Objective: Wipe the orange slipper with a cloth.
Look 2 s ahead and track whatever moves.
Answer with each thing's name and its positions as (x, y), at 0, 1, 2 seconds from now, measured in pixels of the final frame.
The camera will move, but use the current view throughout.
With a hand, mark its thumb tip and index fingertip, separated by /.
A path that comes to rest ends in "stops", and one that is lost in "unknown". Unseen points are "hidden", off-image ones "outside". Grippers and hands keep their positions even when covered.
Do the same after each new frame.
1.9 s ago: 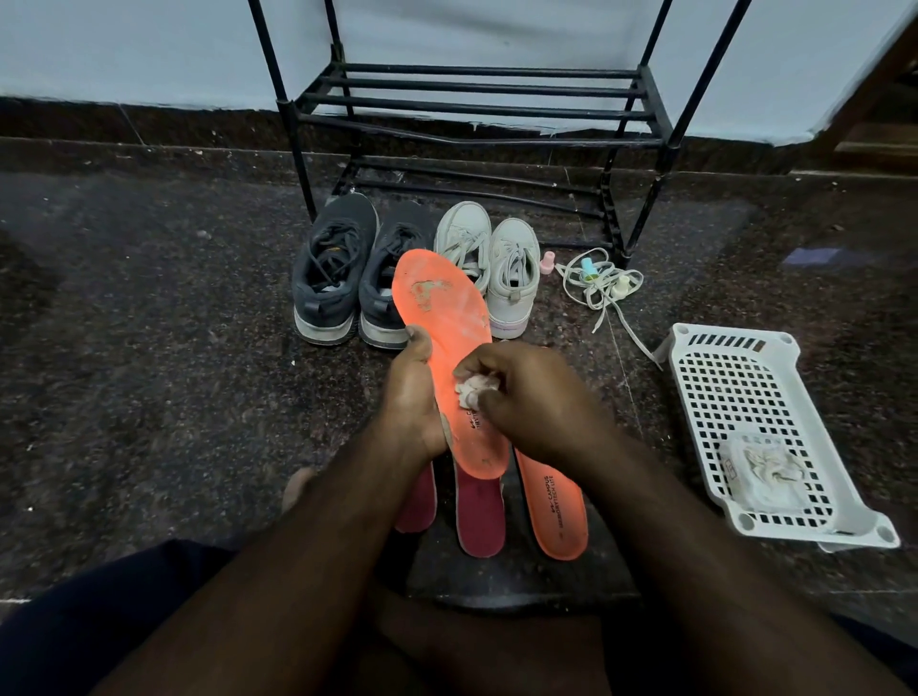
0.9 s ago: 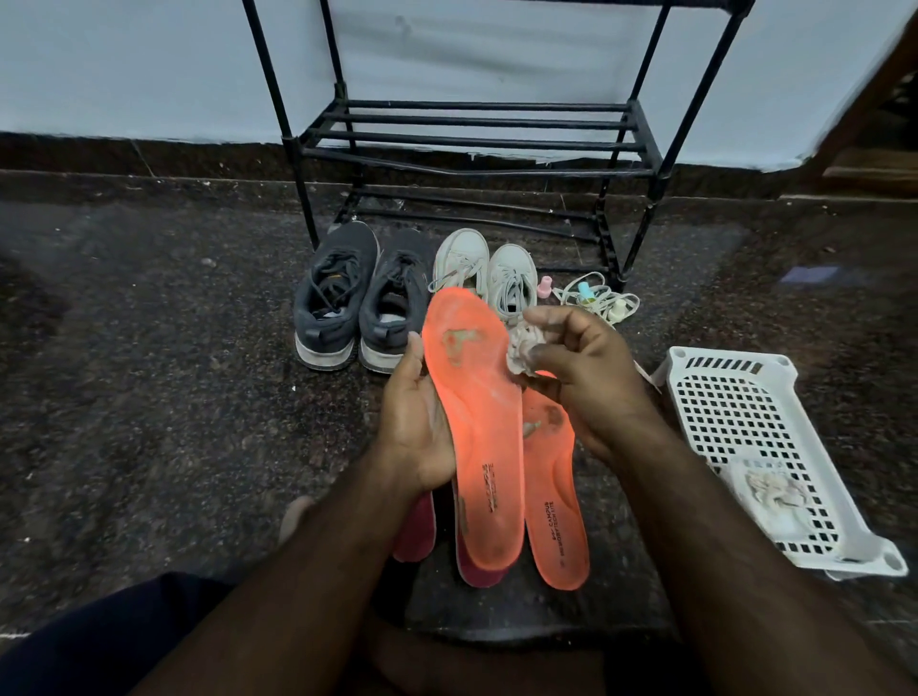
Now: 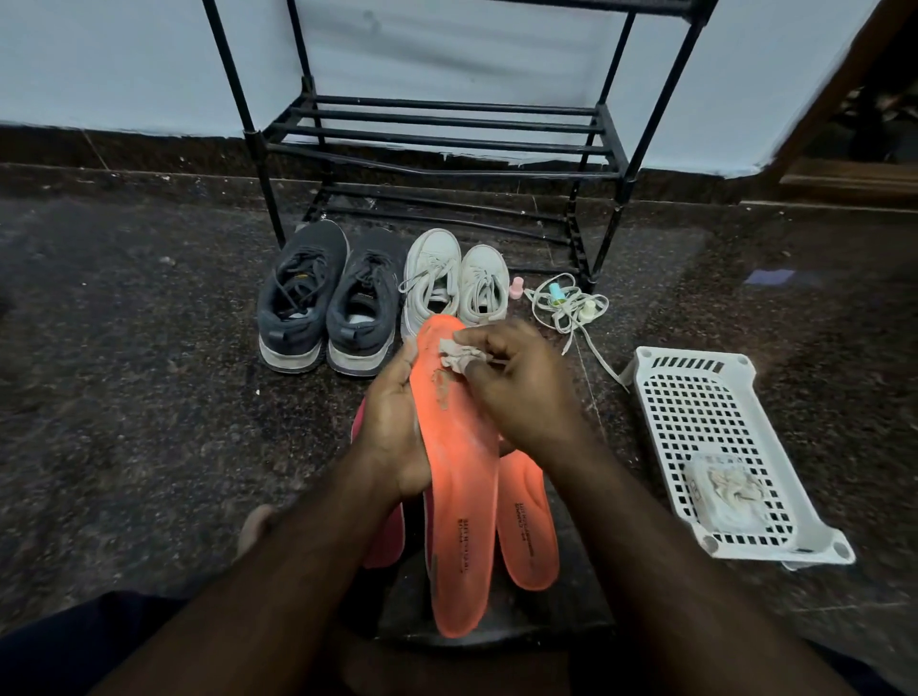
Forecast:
left hand: (421, 341)/(494, 353) (446, 354)/(513, 364) (434, 338)/(514, 363)

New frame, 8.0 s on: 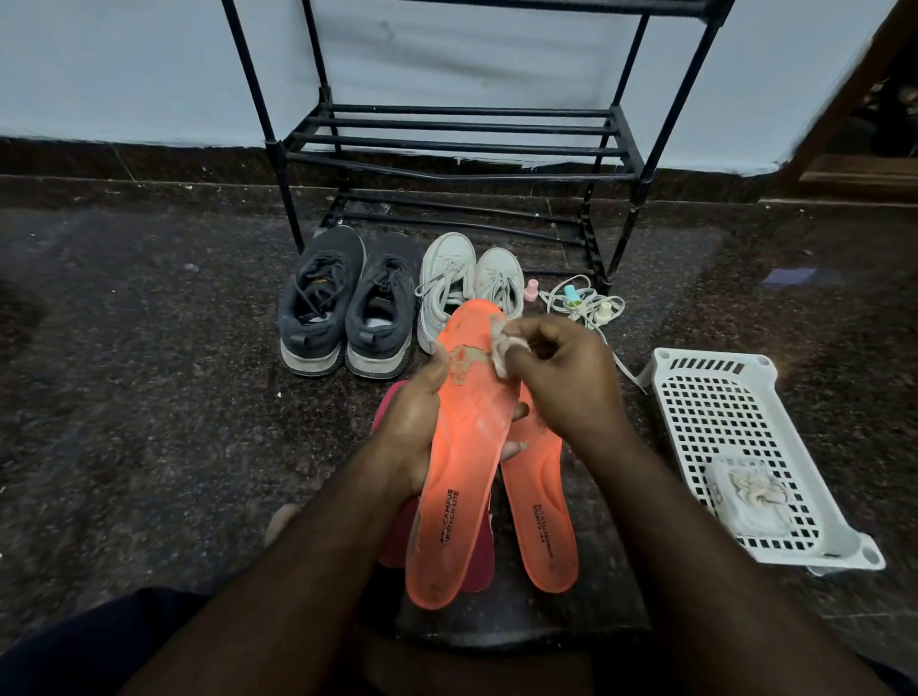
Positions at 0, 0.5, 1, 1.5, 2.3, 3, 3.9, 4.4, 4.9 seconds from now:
orange insole: (468, 442) (463, 428) (463, 426) (469, 429) (463, 427) (465, 425) (465, 425) (472, 403) (477, 406)
crumpled white cloth wipe: (503, 347) (496, 356) (482, 373) (488, 361) (473, 384) (471, 381) (462, 385) (492, 348) (487, 349)
left hand: (449, 344)/(499, 372) (465, 359)/(502, 364) (440, 349)/(479, 365) (447, 353)/(478, 370) (439, 348)/(470, 364) (439, 347)/(473, 362) (443, 349)/(479, 374) (440, 340)/(506, 355) (448, 373)/(465, 373)
right hand: (509, 348)/(500, 335) (514, 356)/(495, 335) (496, 366)/(481, 351) (503, 357)/(492, 343) (495, 380)/(474, 369) (485, 381)/(471, 361) (474, 387)/(458, 373) (508, 354)/(498, 335) (506, 358)/(488, 342)

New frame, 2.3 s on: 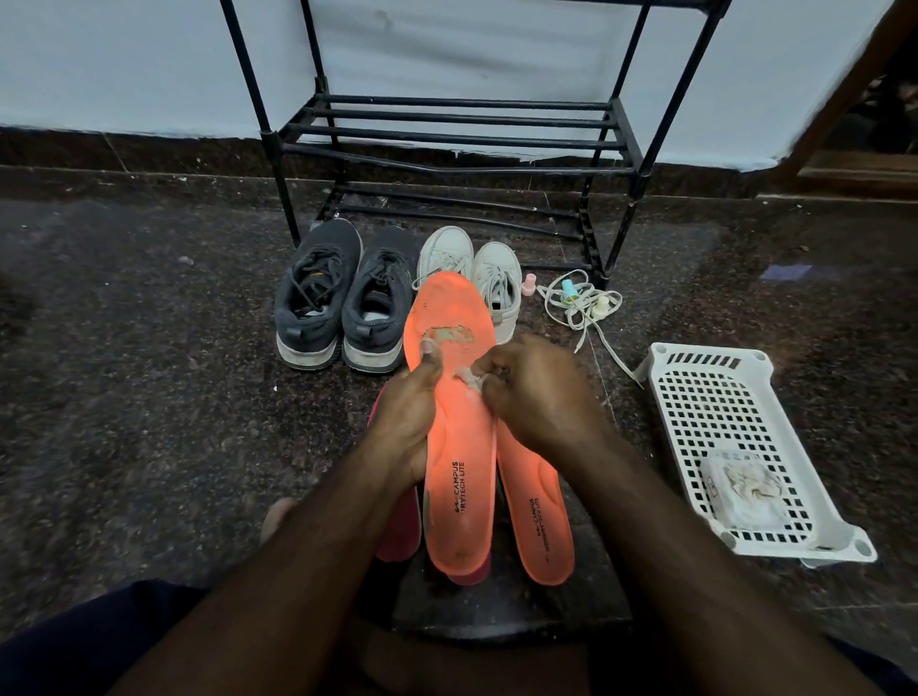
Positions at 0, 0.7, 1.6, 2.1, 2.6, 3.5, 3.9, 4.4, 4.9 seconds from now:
orange insole: (460, 420) (462, 419) (462, 418) (469, 397) (474, 399) (471, 396) (466, 402) (459, 407) (456, 408)
crumpled white cloth wipe: (470, 377) (469, 374) (459, 378) (490, 342) (485, 343) (510, 322) (460, 357) (463, 375) (460, 381)
left hand: (436, 342)/(467, 358) (436, 341)/(471, 356) (441, 342)/(476, 367) (437, 334)/(504, 349) (446, 367)/(463, 366) (419, 333)/(503, 357) (446, 343)/(507, 349) (436, 344)/(501, 356) (428, 341)/(491, 352)
right hand: (492, 374)/(472, 362) (482, 375)/(469, 354) (471, 380)/(456, 367) (506, 347)/(496, 328) (504, 352)/(486, 335) (523, 328)/(505, 303) (464, 359)/(456, 341) (464, 377)/(457, 375) (447, 388)/(443, 362)

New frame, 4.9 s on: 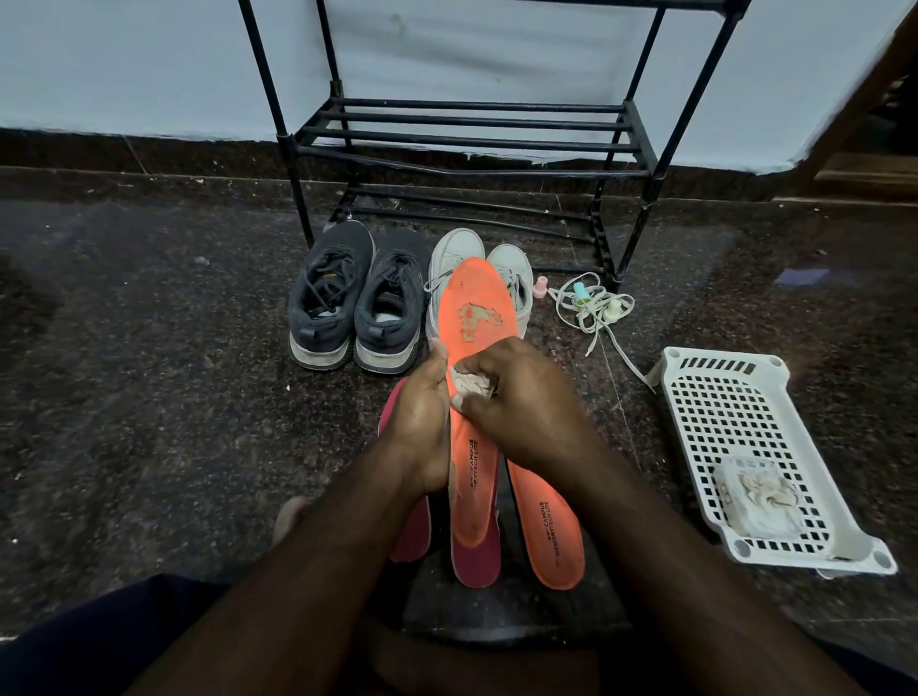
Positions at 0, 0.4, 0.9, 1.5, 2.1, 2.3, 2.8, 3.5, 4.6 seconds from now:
orange insole: (468, 410) (470, 411) (474, 408) (470, 410) (476, 394) (478, 397) (486, 404) (482, 402) (477, 397)
crumpled white cloth wipe: (472, 383) (480, 384) (484, 372) (479, 391) (557, 324) (558, 324) (519, 344) (485, 369) (526, 357)
left hand: (440, 343)/(503, 354) (449, 348)/(511, 361) (453, 346)/(519, 360) (445, 346)/(509, 359) (423, 332)/(505, 349) (429, 332)/(504, 349) (483, 364)/(501, 361) (478, 365)/(492, 360) (469, 365)/(481, 363)
right hand: (459, 390)/(455, 364) (479, 383)/(470, 377) (477, 369)/(475, 363) (475, 391)/(469, 390) (548, 318)/(553, 289) (547, 328)/(546, 302) (534, 351)/(515, 318) (502, 371)/(491, 359) (535, 364)/(517, 354)

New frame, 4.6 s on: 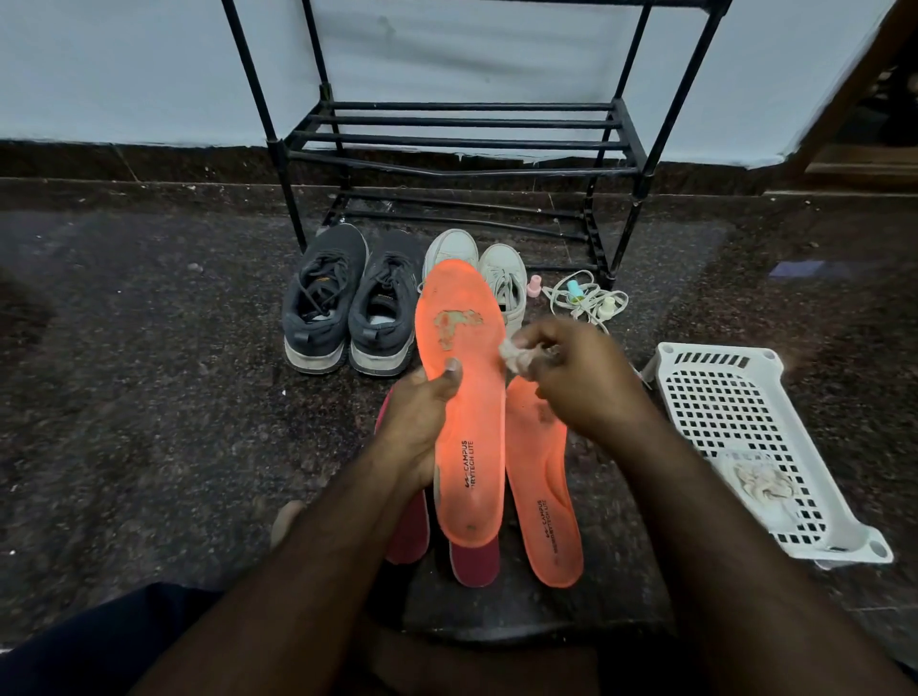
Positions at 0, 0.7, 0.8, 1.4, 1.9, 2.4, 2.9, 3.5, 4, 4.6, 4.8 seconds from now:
orange insole: (472, 397) (491, 425) (484, 429) (485, 435) (485, 439) (482, 437) (481, 439) (475, 431) (474, 431) (470, 425) (478, 434)
crumpled white cloth wipe: (519, 356) (513, 356) (492, 378) (504, 372) (527, 349) (541, 345) (486, 368) (488, 385) (484, 387) stops
left hand: (463, 366)/(475, 363) (490, 386)/(499, 365) (490, 384)/(498, 366) (488, 397)/(499, 371) (489, 395)/(499, 370) (483, 395)/(490, 369) (482, 378)/(491, 365) (464, 362)/(482, 360) (466, 365)/(485, 366) (457, 361)/(472, 361) (467, 369)/(484, 371)
right hand: (528, 363)/(510, 353) (528, 355)/(511, 346) (506, 374)/(488, 365) (515, 369)/(501, 356) (535, 353)/(520, 342) (521, 346)/(522, 332) (498, 367)/(489, 355) (507, 384)/(485, 378) (499, 382)/(479, 378) (502, 388)/(478, 385) (500, 382)/(478, 376)

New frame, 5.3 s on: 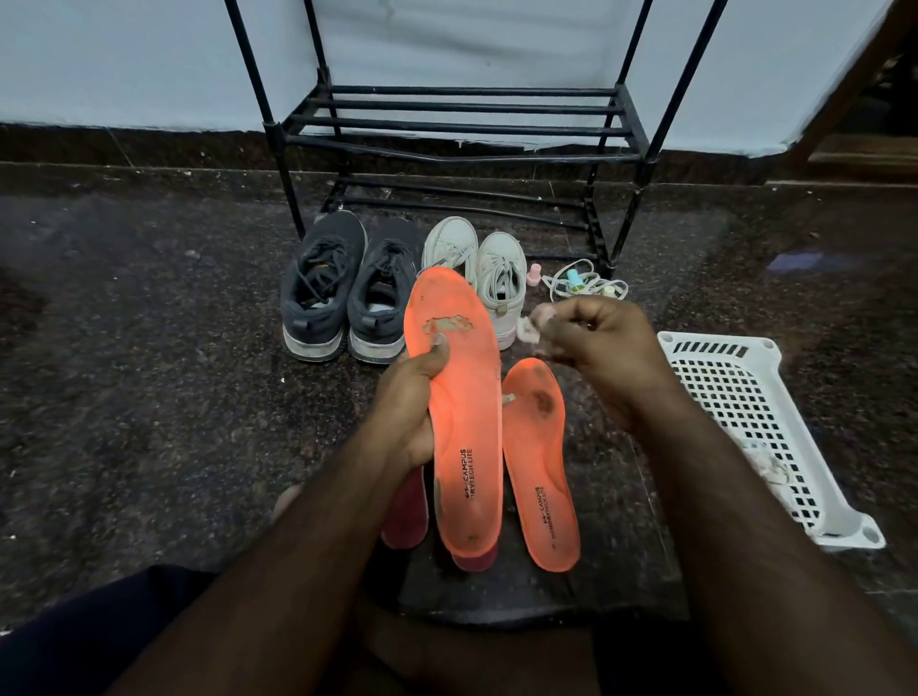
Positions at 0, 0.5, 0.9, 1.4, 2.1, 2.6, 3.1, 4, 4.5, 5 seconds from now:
orange insole: (463, 405) (478, 412) (479, 420) (473, 406) (472, 378) (461, 370) (469, 378) (474, 378) (481, 384) (472, 384)
crumpled white cloth wipe: (535, 324) (498, 353) (488, 360) (531, 356) (504, 348) (488, 371) (497, 363) (478, 355) (490, 340) (480, 365)
left hand: (452, 345)/(466, 340) (466, 350)/(489, 348) (475, 356)/(495, 349) (453, 336)/(481, 341) (483, 357)/(495, 349) (463, 348)/(476, 345) (468, 357)/(479, 354) (476, 353)/(494, 353) (466, 344)/(491, 352) (460, 336)/(486, 349)
right hand: (534, 327)/(532, 326) (504, 353)/(492, 341) (488, 361)/(483, 348) (529, 367)/(524, 337) (508, 349)/(492, 331) (503, 374)/(489, 359) (506, 365)/(500, 349) (494, 354)/(482, 329) (500, 343)/(493, 325) (490, 364)/(472, 339)

